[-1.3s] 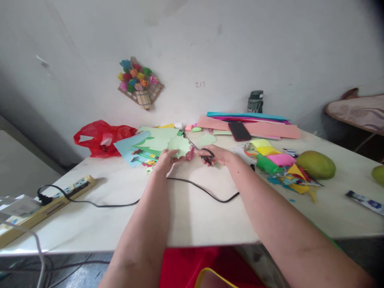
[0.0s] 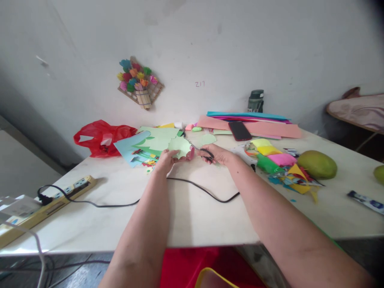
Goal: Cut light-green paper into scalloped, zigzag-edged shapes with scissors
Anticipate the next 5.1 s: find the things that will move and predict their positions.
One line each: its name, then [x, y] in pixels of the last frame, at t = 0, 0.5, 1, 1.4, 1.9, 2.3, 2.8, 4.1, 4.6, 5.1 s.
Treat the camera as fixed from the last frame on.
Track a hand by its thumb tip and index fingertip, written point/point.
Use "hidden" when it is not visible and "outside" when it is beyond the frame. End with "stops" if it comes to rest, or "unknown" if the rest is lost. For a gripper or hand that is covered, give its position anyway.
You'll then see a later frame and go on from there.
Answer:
black-handled scissors: [200, 150] [201, 152] [204, 141] [204, 138] [204, 144] [203, 154] [203, 159] [200, 159] stops
light-green scalloped paper cutout: [179, 147] [179, 147] [186, 147] [186, 144] [182, 139] [175, 138] [183, 144] stops
left hand: [180, 152]/[179, 150] [180, 151]/[178, 150] [183, 153]/[182, 151] [186, 149]/[187, 150] [183, 146]/[178, 146] [175, 146]/[169, 151] [181, 149]/[177, 151] [182, 150]/[181, 150] stops
right hand: [197, 153]/[201, 157] [197, 156]/[202, 160] [197, 149]/[201, 143] [196, 144]/[201, 139] [196, 149]/[201, 147] [202, 160]/[206, 160] [200, 167]/[203, 166] stops

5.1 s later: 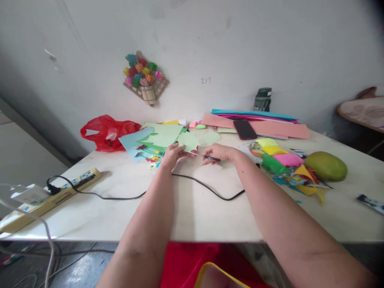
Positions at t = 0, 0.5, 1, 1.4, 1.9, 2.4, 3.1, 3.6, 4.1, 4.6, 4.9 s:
black-handled scissors: [203, 156] [203, 156] [204, 158] [206, 153] [210, 136] [209, 135] [200, 146] stops
light-green scalloped paper cutout: [188, 142] [188, 141] [186, 140] [180, 137] [190, 140] [192, 141] [179, 138] stops
left hand: [186, 147]/[185, 146] [185, 146]/[184, 146] [185, 145]/[180, 147] [180, 143]/[176, 146] [190, 147]/[188, 147] [198, 148]/[197, 146] [188, 141]/[186, 142] stops
right hand: [202, 164]/[204, 163] [201, 164]/[204, 161] [202, 168]/[208, 165] [201, 160]/[210, 161] [202, 142]/[207, 139] [200, 139]/[206, 136] [196, 144]/[197, 154] [194, 146]/[197, 153] [193, 146]/[196, 152] [193, 148]/[196, 152] [194, 144]/[196, 153]

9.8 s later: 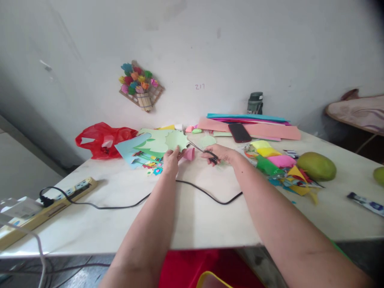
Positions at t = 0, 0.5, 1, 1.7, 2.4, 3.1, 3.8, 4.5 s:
black-handled scissors: [203, 151] [207, 157] [204, 160] [202, 159] [201, 160] [201, 159] [201, 158] [208, 143]
light-green scalloped paper cutout: [177, 141] [179, 142] [182, 144] stops
right hand: [199, 157]/[206, 158] [204, 164]/[210, 164] [201, 167]/[206, 167] [200, 170]/[204, 167] [198, 168]/[202, 167] [198, 167]/[202, 165] [199, 167]/[202, 164] [203, 150]/[206, 147]

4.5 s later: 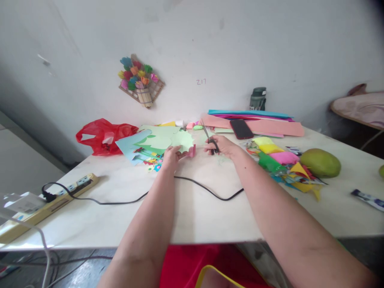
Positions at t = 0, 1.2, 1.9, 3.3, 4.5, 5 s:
black-handled scissors: [209, 139] [209, 147] [208, 156] stops
right hand: [204, 146]/[207, 143] [203, 150]/[210, 153] [206, 162]/[211, 163] [202, 164]/[206, 164] stops

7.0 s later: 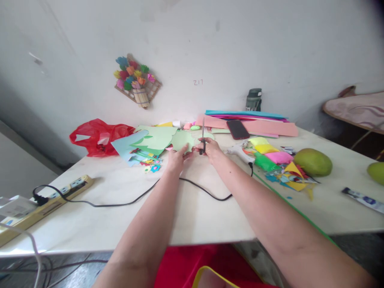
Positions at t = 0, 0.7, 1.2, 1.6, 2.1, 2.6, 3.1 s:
black-handled scissors: [203, 139] [204, 140] [205, 138] [204, 138] [202, 140] [191, 148] [189, 147]
light-green scalloped paper cutout: [182, 141] [181, 141] [184, 144] [188, 138] [177, 140] [171, 139] [171, 142]
left hand: [189, 145]/[186, 141] [187, 144]/[184, 140] [189, 148]/[187, 145] [186, 145]/[186, 146] [186, 144]/[184, 144] [180, 144]/[177, 142] [180, 145]/[180, 144]
right hand: [197, 146]/[199, 140] [197, 147]/[200, 141] [198, 144]/[202, 139] [197, 145]/[201, 139] [193, 144]/[198, 141] [187, 147]/[189, 155] [185, 147]/[187, 155]

